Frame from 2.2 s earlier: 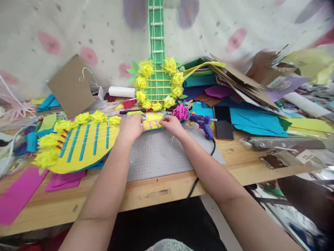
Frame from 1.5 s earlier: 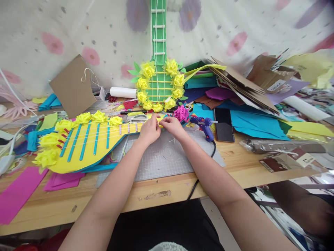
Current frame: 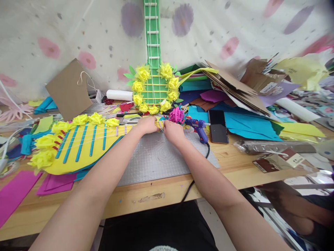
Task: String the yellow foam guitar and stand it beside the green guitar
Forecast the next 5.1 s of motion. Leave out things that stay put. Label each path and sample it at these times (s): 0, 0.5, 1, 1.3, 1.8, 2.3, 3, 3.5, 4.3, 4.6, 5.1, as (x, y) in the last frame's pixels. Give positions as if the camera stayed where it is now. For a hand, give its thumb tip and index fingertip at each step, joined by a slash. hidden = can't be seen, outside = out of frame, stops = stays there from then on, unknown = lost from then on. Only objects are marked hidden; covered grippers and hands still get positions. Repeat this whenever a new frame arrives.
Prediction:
yellow foam guitar: (98, 139) (95, 141) stops
white string: (160, 123) (157, 124) (154, 124) (155, 123) (158, 128) (159, 128) (159, 130) (159, 129) (161, 130) stops
left hand: (160, 130)/(157, 123) (159, 131)/(154, 123) (156, 132)/(153, 124) (153, 127)/(155, 121) (156, 128)/(158, 127) (156, 129)/(154, 129) (157, 130)/(155, 127) (158, 129)/(157, 126) (161, 130)/(160, 128) (162, 127)/(163, 126) (162, 126)/(162, 127)
right hand: (165, 126)/(165, 125) (162, 126)/(161, 125) (161, 126)/(159, 125) (160, 126)/(158, 123) (161, 125)/(160, 124) (163, 125)/(161, 125) (163, 127)/(162, 126) (164, 125)/(164, 124) (167, 126)/(165, 127) stops

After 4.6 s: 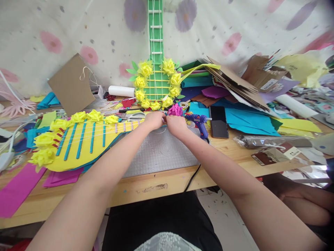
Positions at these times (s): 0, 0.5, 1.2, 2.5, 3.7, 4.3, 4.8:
left hand: (165, 122)/(165, 121) (164, 121)/(164, 122) (158, 126)/(157, 122) (162, 122)/(164, 120) (164, 122)/(166, 120) (161, 122)/(165, 115) (160, 117)/(158, 118)
right hand: (169, 120)/(168, 121) (168, 120)/(168, 122) (169, 121)/(169, 120) (168, 120)/(168, 120) (168, 120)/(168, 120) (166, 118)/(168, 117) (166, 113)/(165, 114)

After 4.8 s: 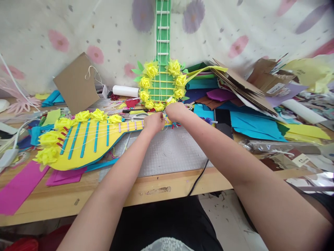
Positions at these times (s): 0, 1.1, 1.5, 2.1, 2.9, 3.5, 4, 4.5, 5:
left hand: (164, 118)/(162, 119) (163, 117)/(162, 116) (162, 118)/(161, 116) (167, 125)/(161, 121) (158, 118)/(158, 116) (167, 123)/(159, 119) (162, 122)/(160, 115) (163, 122)/(161, 123) (166, 122)/(164, 119)
right hand: (171, 114)/(169, 115) (167, 115)/(167, 116) (166, 116)/(164, 119) (164, 119)/(165, 119) (163, 119)/(164, 120) (163, 120)/(163, 121) (165, 117)/(166, 118) (164, 113)/(163, 109) (170, 121)/(165, 115)

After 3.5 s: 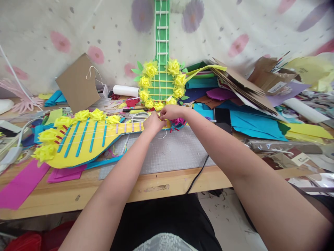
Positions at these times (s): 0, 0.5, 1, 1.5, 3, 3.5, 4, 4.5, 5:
right hand: (162, 119)/(162, 121) (165, 116)/(165, 117) (163, 113)/(162, 108) (169, 120)/(165, 114) (166, 120)/(165, 119) (171, 118)/(169, 121) (168, 122)/(165, 122) (169, 121)/(167, 121) (170, 120)/(169, 121)

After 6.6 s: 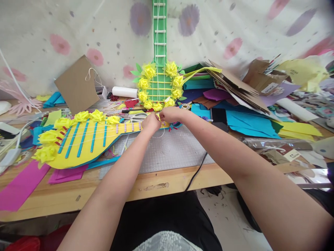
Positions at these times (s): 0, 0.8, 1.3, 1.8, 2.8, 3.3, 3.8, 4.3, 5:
right hand: (164, 120)/(162, 121) (164, 119)/(164, 119) (162, 120)/(160, 121) (162, 118)/(162, 118) (163, 120)/(161, 120) (163, 118)/(162, 119) (164, 119)/(163, 120) (162, 120)/(162, 120) (165, 115)/(165, 115)

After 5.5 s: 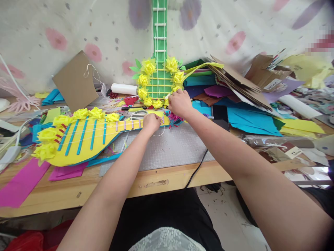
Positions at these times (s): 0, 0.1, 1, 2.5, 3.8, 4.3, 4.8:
white string: (163, 121) (163, 121) (162, 121) (163, 126) (159, 128) (152, 124) (150, 124)
left hand: (159, 119)/(160, 122) (160, 119)/(160, 121) (157, 121)/(157, 114) (164, 124)/(160, 121) (160, 128)/(159, 135) (152, 122)/(148, 127) (149, 119)/(146, 125)
right hand: (170, 103)/(169, 102) (170, 101)/(170, 102) (170, 115)/(165, 112) (169, 126)/(169, 124) (162, 126)/(163, 131) (153, 121)/(162, 126) (153, 119)/(158, 126)

